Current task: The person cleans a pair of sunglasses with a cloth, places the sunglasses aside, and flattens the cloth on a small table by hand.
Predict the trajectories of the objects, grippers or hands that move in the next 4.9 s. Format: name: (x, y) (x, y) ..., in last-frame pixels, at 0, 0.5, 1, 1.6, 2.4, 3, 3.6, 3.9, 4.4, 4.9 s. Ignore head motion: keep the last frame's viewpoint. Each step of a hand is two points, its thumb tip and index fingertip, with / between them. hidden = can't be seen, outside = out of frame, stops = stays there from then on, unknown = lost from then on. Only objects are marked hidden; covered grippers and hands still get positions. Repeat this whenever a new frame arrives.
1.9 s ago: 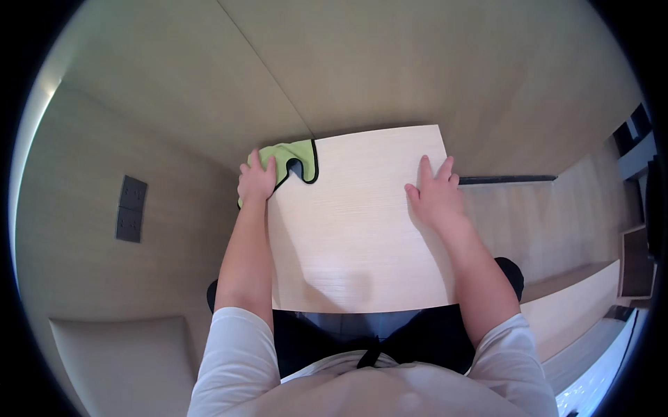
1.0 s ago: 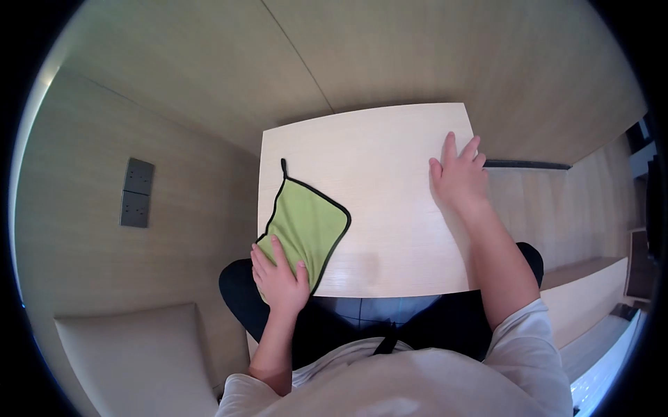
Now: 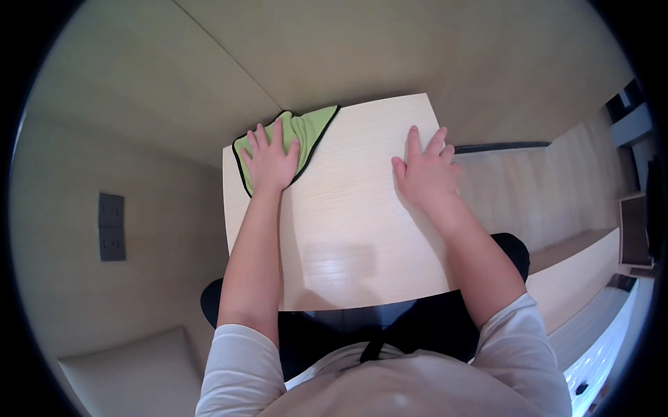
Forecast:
green cloth with black trim: (287, 142) (330, 172) (382, 258) (422, 237) (427, 258) (409, 356) (403, 245) (395, 190) (313, 204) (298, 283)
left hand: (295, 141)/(275, 120) (336, 189)/(322, 152) (381, 290)/(371, 247) (407, 269)/(397, 230) (422, 253)/(416, 217) (423, 368)/(435, 339) (428, 253)/(419, 211) (393, 196)/(374, 161) (292, 226)/(276, 194) (280, 307)/(256, 275)
right hand: (402, 160)/(420, 130) (403, 160)/(423, 129) (398, 164)/(418, 134) (387, 318)/(415, 275) (374, 241)/(393, 204) (380, 271)/(399, 223) (389, 250)/(414, 221) (368, 248)/(380, 210) (358, 253)/(360, 225) (374, 219)/(394, 184)

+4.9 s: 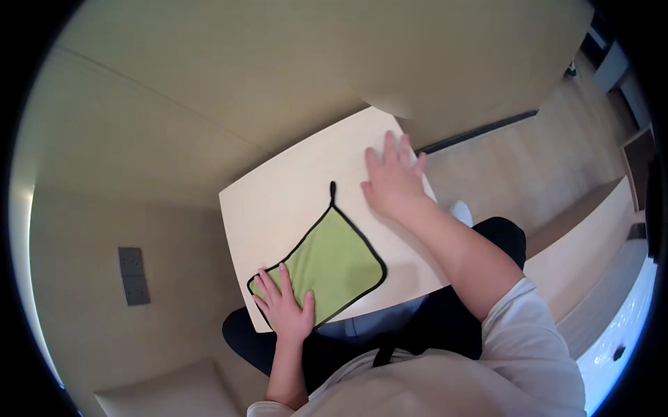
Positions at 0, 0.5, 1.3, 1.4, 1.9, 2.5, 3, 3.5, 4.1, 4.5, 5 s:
green cloth with black trim: (322, 266) (274, 225) (272, 215) (273, 237) (299, 251) (298, 171) (368, 216) (396, 262) (403, 148) (305, 170) (277, 234)
left hand: (310, 294)/(282, 267) (266, 220)/(241, 206) (264, 239)/(242, 229) (272, 261)/(247, 251) (312, 276)/(284, 258) (303, 170)/(281, 158) (373, 243)/(350, 217) (420, 270)/(405, 230) (402, 146)/(383, 139) (294, 169)/(279, 165) (275, 259)/(251, 242)
right hand: (370, 183)/(376, 150) (388, 205)/(394, 170) (388, 195)/(396, 160) (387, 194)/(395, 161) (385, 193)/(396, 160) (390, 195)/(397, 160) (393, 181)/(402, 150) (393, 197)/(405, 165) (412, 205)/(427, 174) (404, 186)/(413, 157) (405, 192)/(407, 157)

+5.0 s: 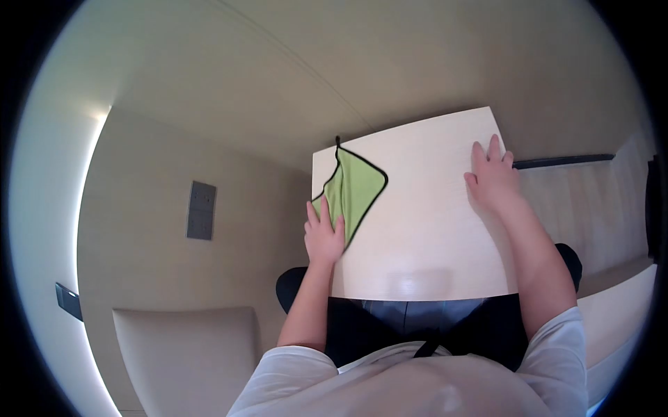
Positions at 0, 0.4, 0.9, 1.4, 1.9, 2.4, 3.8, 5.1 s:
green cloth with black trim: (348, 196) (349, 238) (344, 165) (343, 163) (420, 266) (414, 172) (476, 123) (357, 155)
left hand: (340, 219)/(322, 199) (341, 264)/(319, 242) (336, 167)/(318, 156) (352, 171)/(336, 148) (430, 289)/(425, 247) (420, 170)/(412, 136) (487, 119)/(471, 112) (359, 160)/(344, 141)
right hand: (472, 178)/(479, 147) (465, 175)/(475, 145) (462, 172)/(473, 144) (460, 173)/(473, 143) (463, 174)/(476, 145) (464, 174)/(475, 145) (476, 154)/(486, 124) (484, 136)/(499, 120)

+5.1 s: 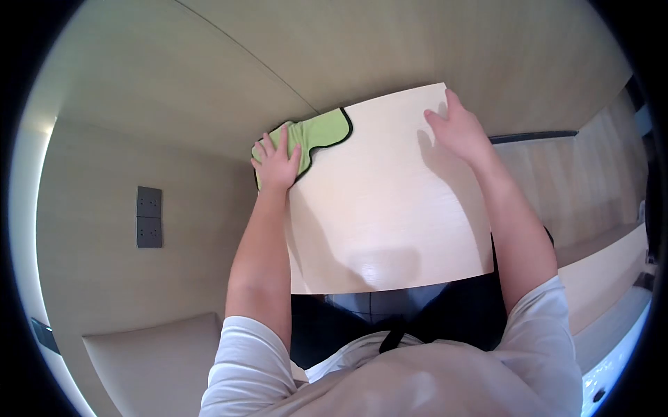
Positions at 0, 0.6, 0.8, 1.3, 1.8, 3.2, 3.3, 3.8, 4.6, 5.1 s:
green cloth with black trim: (297, 143) (431, 140) (429, 138) (316, 194) (359, 198) (322, 234) (305, 235) (281, 169) (296, 236) (291, 188)
left hand: (299, 148)/(283, 130) (461, 153)/(451, 115) (454, 152)/(445, 117) (300, 209)/(288, 180) (372, 210)/(357, 179) (314, 329)/(310, 324) (284, 382)/(282, 371) (198, 345)/(192, 337) (156, 359)/(150, 361) (178, 341)/(173, 321)
right hand: (430, 113)/(448, 96) (458, 101)/(462, 102) (446, 112)/(459, 100) (435, 127)/(459, 104) (457, 106)/(464, 124) (335, 264)/(311, 245) (312, 270)/(286, 250) (264, 184)/(260, 161) (279, 250)/(266, 223) (254, 181)/(254, 158)

